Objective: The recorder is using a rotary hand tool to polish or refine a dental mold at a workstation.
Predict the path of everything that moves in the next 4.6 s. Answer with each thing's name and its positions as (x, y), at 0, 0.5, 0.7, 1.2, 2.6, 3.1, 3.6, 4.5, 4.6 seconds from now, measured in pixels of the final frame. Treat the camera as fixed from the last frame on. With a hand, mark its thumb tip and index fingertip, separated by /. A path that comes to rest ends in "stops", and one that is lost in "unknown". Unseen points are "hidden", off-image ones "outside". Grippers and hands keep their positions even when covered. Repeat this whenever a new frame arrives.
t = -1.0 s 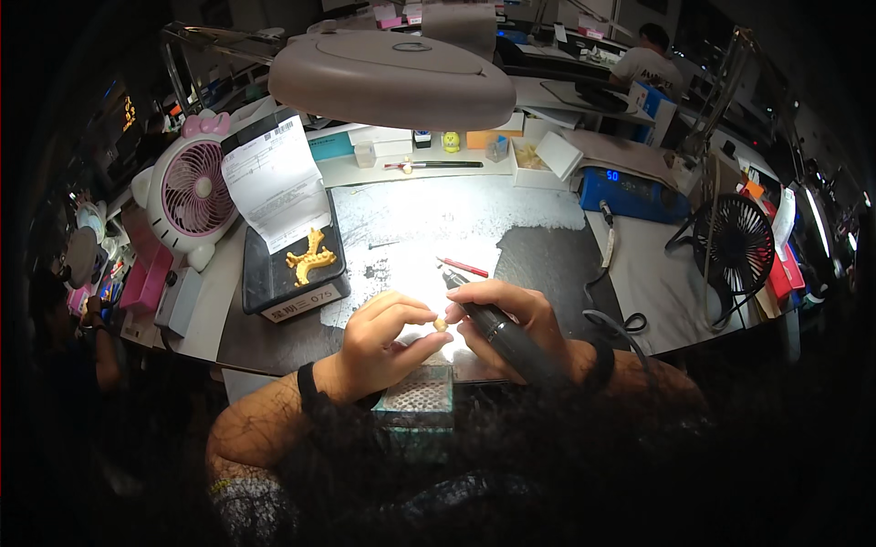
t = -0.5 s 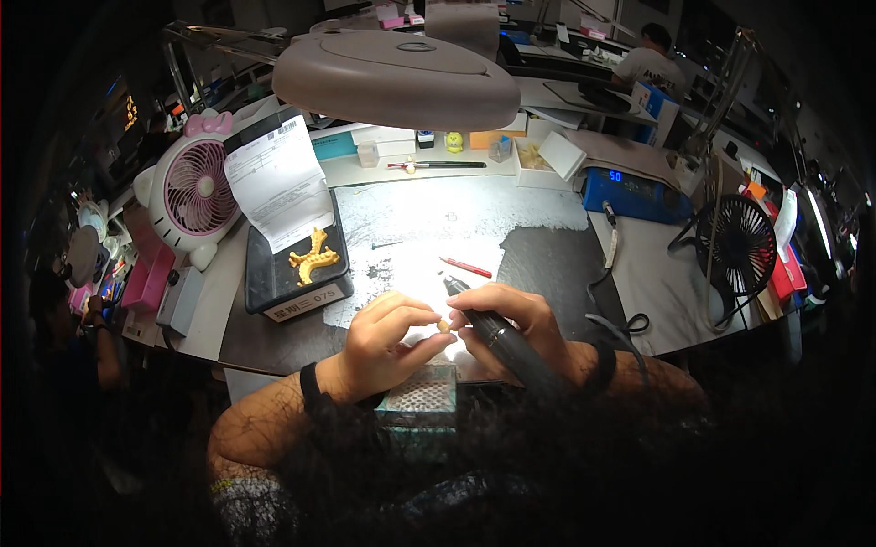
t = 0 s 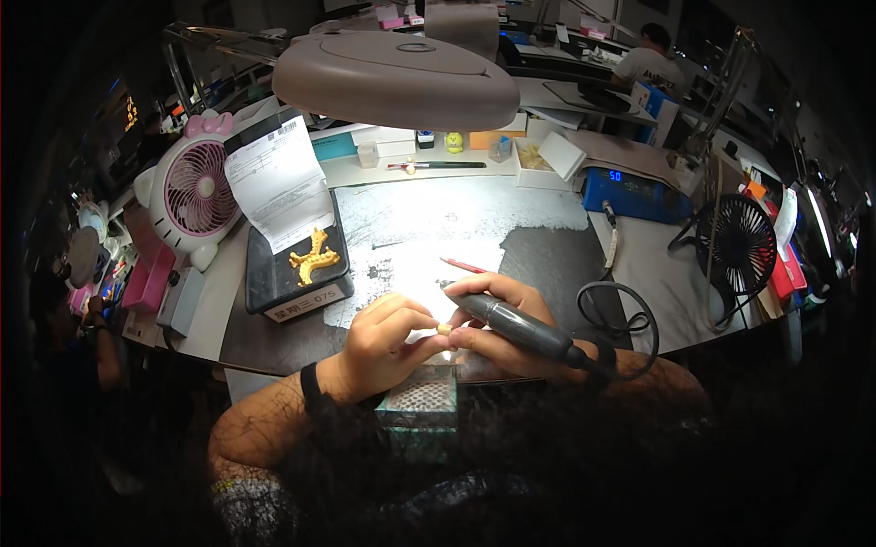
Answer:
dark gray rotary hand tool: (515, 323) (518, 318) (517, 315) (515, 312) (514, 308) (513, 308) (515, 313) (524, 294) (527, 294)
left hand: (447, 343)/(432, 327) (437, 331)/(437, 324) (441, 334)/(441, 321) (440, 336)/(447, 323) (441, 339)/(444, 324) (446, 339)/(444, 321) (445, 340)/(440, 328) (435, 339)/(461, 317) (435, 337)/(461, 316)
right hand: (457, 336)/(448, 297) (460, 321)/(450, 288) (459, 325)/(449, 292) (457, 326)/(448, 291) (456, 323)/(448, 295) (455, 322)/(449, 294) (458, 333)/(450, 288) (470, 301)/(461, 280) (472, 299)/(462, 280)

